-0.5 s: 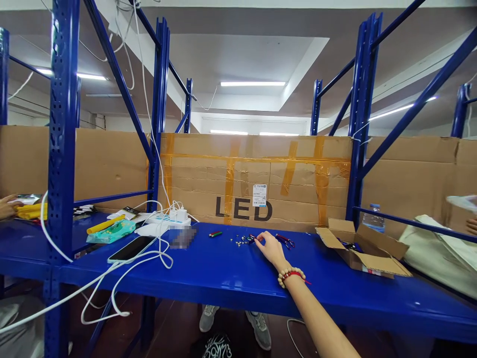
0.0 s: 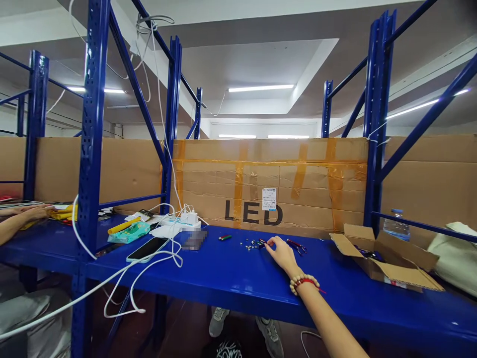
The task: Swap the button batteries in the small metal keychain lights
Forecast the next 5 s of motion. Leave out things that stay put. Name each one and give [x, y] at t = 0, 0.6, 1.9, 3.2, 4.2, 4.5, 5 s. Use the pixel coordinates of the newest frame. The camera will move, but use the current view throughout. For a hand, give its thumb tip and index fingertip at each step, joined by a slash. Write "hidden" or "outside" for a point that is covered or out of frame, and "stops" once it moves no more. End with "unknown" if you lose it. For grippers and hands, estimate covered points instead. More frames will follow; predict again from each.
purple keychain light barrel: hidden hidden [242, 231] [244, 250] [248, 249] stops
right hand: [267, 244]/[267, 246] [263, 243]/[264, 247] [252, 245]/[250, 243] [256, 244]/[254, 249] [253, 241]/[249, 243] stops

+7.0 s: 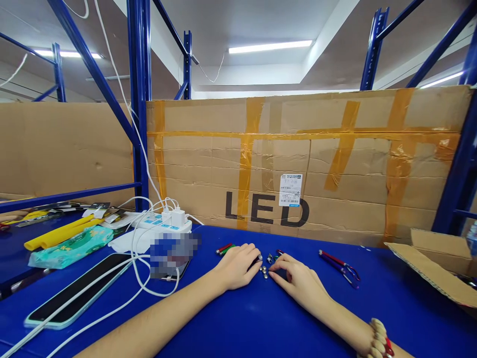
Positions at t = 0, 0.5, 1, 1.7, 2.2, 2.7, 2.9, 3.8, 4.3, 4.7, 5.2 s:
purple keychain light barrel: [255, 262] [256, 262] [256, 263] [262, 265] [262, 264] [261, 261] [261, 261] [262, 263] [262, 264] [261, 265] [260, 281]
silver button battery: [268, 270] [269, 269] [268, 269] [269, 259] [268, 261] hidden hidden hidden hidden hidden hidden
left hand: [261, 262]/[258, 262] [262, 263]/[259, 263] [262, 263]/[259, 264] [267, 269]/[260, 267] [266, 269]/[260, 268] [265, 264]/[258, 264] [265, 264]/[258, 264] [266, 268]/[259, 266] [268, 268]/[260, 267] [267, 270]/[259, 267] [271, 289]/[257, 275]
right hand: [272, 272]/[269, 275] [274, 270]/[270, 274] [273, 270]/[268, 274] [276, 260]/[270, 258] [274, 268]/[266, 264] [274, 261]/[270, 256] [275, 269]/[269, 254] [273, 272]/[266, 269] [277, 270]/[277, 265] [280, 270]/[274, 271] [279, 271]/[272, 270]

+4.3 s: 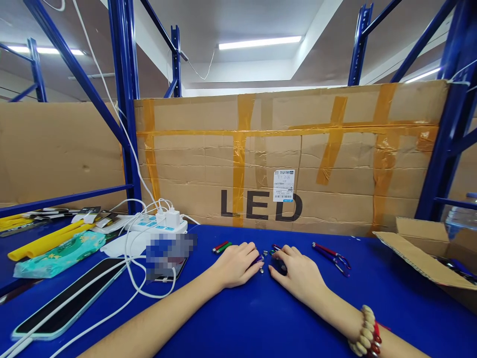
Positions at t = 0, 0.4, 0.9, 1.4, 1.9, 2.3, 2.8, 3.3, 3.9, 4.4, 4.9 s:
purple keychain light barrel: [258, 260] [257, 261] [256, 277] [257, 260] [253, 254] [256, 255] [260, 262] stops
silver button battery: hidden hidden hidden hidden [261, 271] [262, 270] [264, 254] [263, 255] hidden hidden hidden
left hand: [263, 263]/[256, 263] [262, 265]/[255, 263] [268, 283]/[254, 271] [261, 264]/[258, 259] [255, 254]/[256, 251] [259, 256]/[259, 257] [265, 267]/[259, 264] [263, 263]/[258, 261] [262, 263]/[260, 261] [260, 263]/[258, 259] [264, 266]/[261, 260]
right hand: [273, 264]/[273, 260] [276, 265]/[270, 266] [275, 265]/[268, 264] [266, 270]/[266, 274] [266, 273]/[264, 276] [270, 269]/[263, 272] [272, 258]/[264, 253] [270, 260]/[263, 255] [270, 264]/[263, 261] [269, 269]/[260, 263] [277, 272]/[270, 258]

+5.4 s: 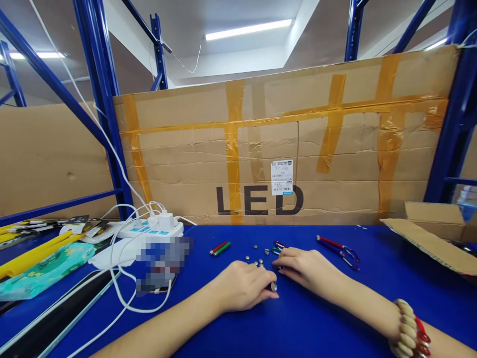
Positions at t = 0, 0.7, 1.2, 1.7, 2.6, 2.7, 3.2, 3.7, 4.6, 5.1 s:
purple keychain light barrel: [271, 286] [263, 266] stops
keychain light end cap with clip: [278, 266] [268, 264] [270, 264] [271, 267] stops
left hand: [277, 294]/[271, 285] [268, 271]/[264, 265] stops
right hand: [281, 267]/[273, 269] [273, 265]/[264, 265] [274, 269]/[262, 263] [275, 269]/[264, 271] [276, 269]/[265, 270] [276, 269]/[265, 271] [276, 271]/[267, 274] stops

